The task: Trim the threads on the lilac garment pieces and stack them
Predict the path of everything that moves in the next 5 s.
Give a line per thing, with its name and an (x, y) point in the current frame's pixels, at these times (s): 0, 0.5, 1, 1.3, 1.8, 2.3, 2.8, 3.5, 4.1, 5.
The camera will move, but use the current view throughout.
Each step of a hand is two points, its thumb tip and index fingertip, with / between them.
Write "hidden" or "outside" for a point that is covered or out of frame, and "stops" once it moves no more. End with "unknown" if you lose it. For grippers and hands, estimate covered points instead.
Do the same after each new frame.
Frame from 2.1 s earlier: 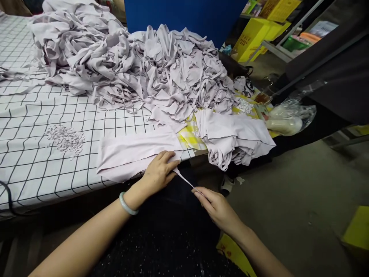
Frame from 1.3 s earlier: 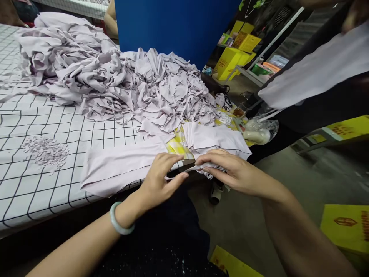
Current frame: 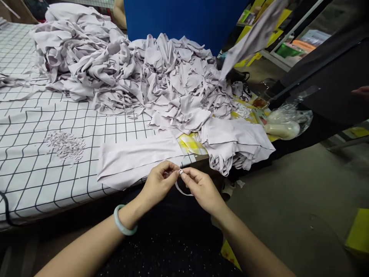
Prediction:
lilac garment piece with straps: (138, 160) (138, 157) (136, 155) (135, 155) (137, 157) (144, 160) (142, 164) (130, 167) (127, 164) (136, 161)
left hand: (180, 173)/(179, 174) (154, 159)/(158, 159) (155, 155)/(157, 158) (155, 156)/(157, 158) (154, 152)/(161, 147) (144, 152)/(150, 144) (108, 199)/(123, 191) (117, 197)/(125, 196) (111, 189)/(116, 188) (126, 201)/(124, 199)
right hand: (180, 174)/(177, 177) (164, 165)/(163, 170) (162, 154)/(161, 158) (160, 153)/(160, 158) (160, 158)/(159, 169) (176, 193)/(174, 189) (120, 212)/(122, 216) (103, 153)/(106, 156) (111, 191)/(109, 199) (129, 201)/(126, 206)

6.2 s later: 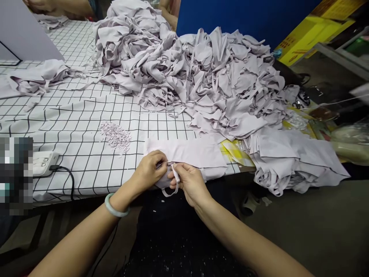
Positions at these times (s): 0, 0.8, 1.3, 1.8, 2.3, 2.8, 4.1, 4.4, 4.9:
lilac garment piece with straps: (184, 156) (182, 157) (181, 160) (211, 164) (346, 154) (305, 142) (296, 149) stops
lilac garment piece with straps: hidden hidden hidden hidden hidden hidden (231, 117) (274, 99) (189, 139)
left hand: (165, 163)/(167, 166) (166, 162)/(168, 166) (152, 151)/(151, 147) (178, 144)/(170, 148) (297, 131)/(287, 129) (283, 128)/(286, 119) (242, 100)/(240, 101) (283, 67)/(277, 76) (153, 125)/(150, 127)
right hand: (173, 163)/(171, 169) (168, 165)/(169, 173) (215, 172)/(213, 170) (266, 155)/(266, 153) outside (339, 135)/(335, 126) (237, 148)/(232, 146) (267, 123)/(297, 99) (232, 147)/(222, 133)

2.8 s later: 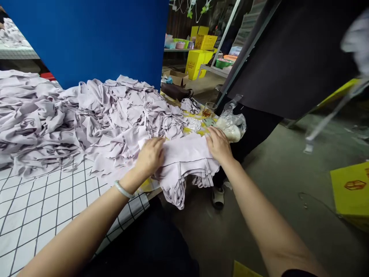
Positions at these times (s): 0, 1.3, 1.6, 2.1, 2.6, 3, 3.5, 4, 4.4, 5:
lilac garment piece with straps: hidden (137, 151) (115, 147) (32, 228) (67, 233) (86, 215) (83, 216) outside (71, 237) (75, 233)
left hand: (164, 151)/(165, 142) (137, 135)/(138, 135) (102, 126)/(106, 131) outside (26, 252)/(28, 233) (53, 233)/(40, 207) (49, 219)/(36, 226) outside (50, 266)/(24, 244) (21, 243)/(15, 219)
right hand: (206, 138)/(204, 131) (112, 198)/(113, 195) (123, 167)/(127, 144) (102, 203)/(95, 189) (105, 203)/(97, 204) (128, 188)/(120, 185) (110, 189)/(116, 182) (95, 206)/(107, 202) (118, 220)/(113, 215) (116, 183)/(124, 188)

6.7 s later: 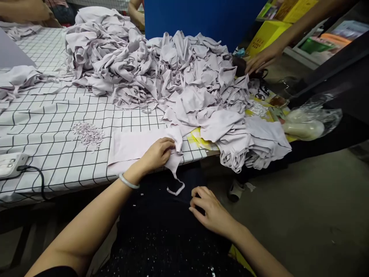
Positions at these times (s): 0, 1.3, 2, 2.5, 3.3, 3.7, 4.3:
left hand: (170, 150)/(177, 149) (176, 167)/(179, 169) (169, 154)/(173, 152) (170, 168)/(171, 172) (165, 148)/(169, 150) (165, 146)/(168, 148) (165, 146)/(167, 148)
right hand: (190, 204)/(192, 208) (183, 127)/(180, 120) (179, 126)/(177, 127) (172, 171)/(167, 168) (175, 145)/(177, 151) (170, 141)/(172, 146) (171, 142)/(173, 146)

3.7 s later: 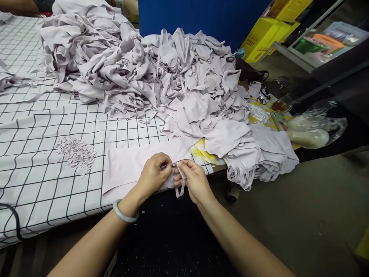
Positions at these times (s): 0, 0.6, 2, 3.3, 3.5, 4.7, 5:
lilac garment piece with straps: (144, 167) (144, 167) (149, 167) (140, 184) (139, 185) (155, 169) (150, 177)
left hand: (169, 165)/(172, 168) (169, 165)/(171, 168) (162, 167)/(168, 151) (118, 222)/(125, 219) (118, 221)/(126, 220) (110, 216)/(127, 211) (118, 224)/(129, 218)
right hand: (176, 161)/(178, 166) (176, 162)/(178, 165) (201, 186)/(197, 178) (110, 267)/(89, 273) (103, 201)/(102, 188) (115, 228)/(114, 220) (123, 267)/(126, 241)

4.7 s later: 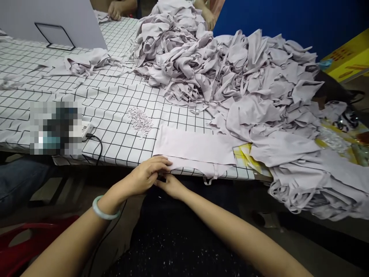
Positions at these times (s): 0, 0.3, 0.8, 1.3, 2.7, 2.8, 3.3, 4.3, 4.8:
lilac garment piece with straps: (195, 152) (194, 154) (192, 153) (197, 149) (193, 146) (194, 146) (193, 145) (189, 151) (316, 194)
left hand: (156, 171)/(171, 172) (161, 179)/(172, 177) (167, 182)/(174, 181) (168, 159)/(171, 163) (180, 149)/(182, 153) (180, 149)/(182, 153) (180, 149)/(181, 153) (163, 130)/(158, 130) (261, 149)/(257, 145)
right hand: (153, 183)/(151, 179) (169, 204)/(167, 192) (181, 141)/(178, 141) (171, 163)/(166, 175) (187, 151)/(185, 154) (188, 151)/(185, 153) (187, 149)/(184, 152) (222, 139)/(227, 142) outside

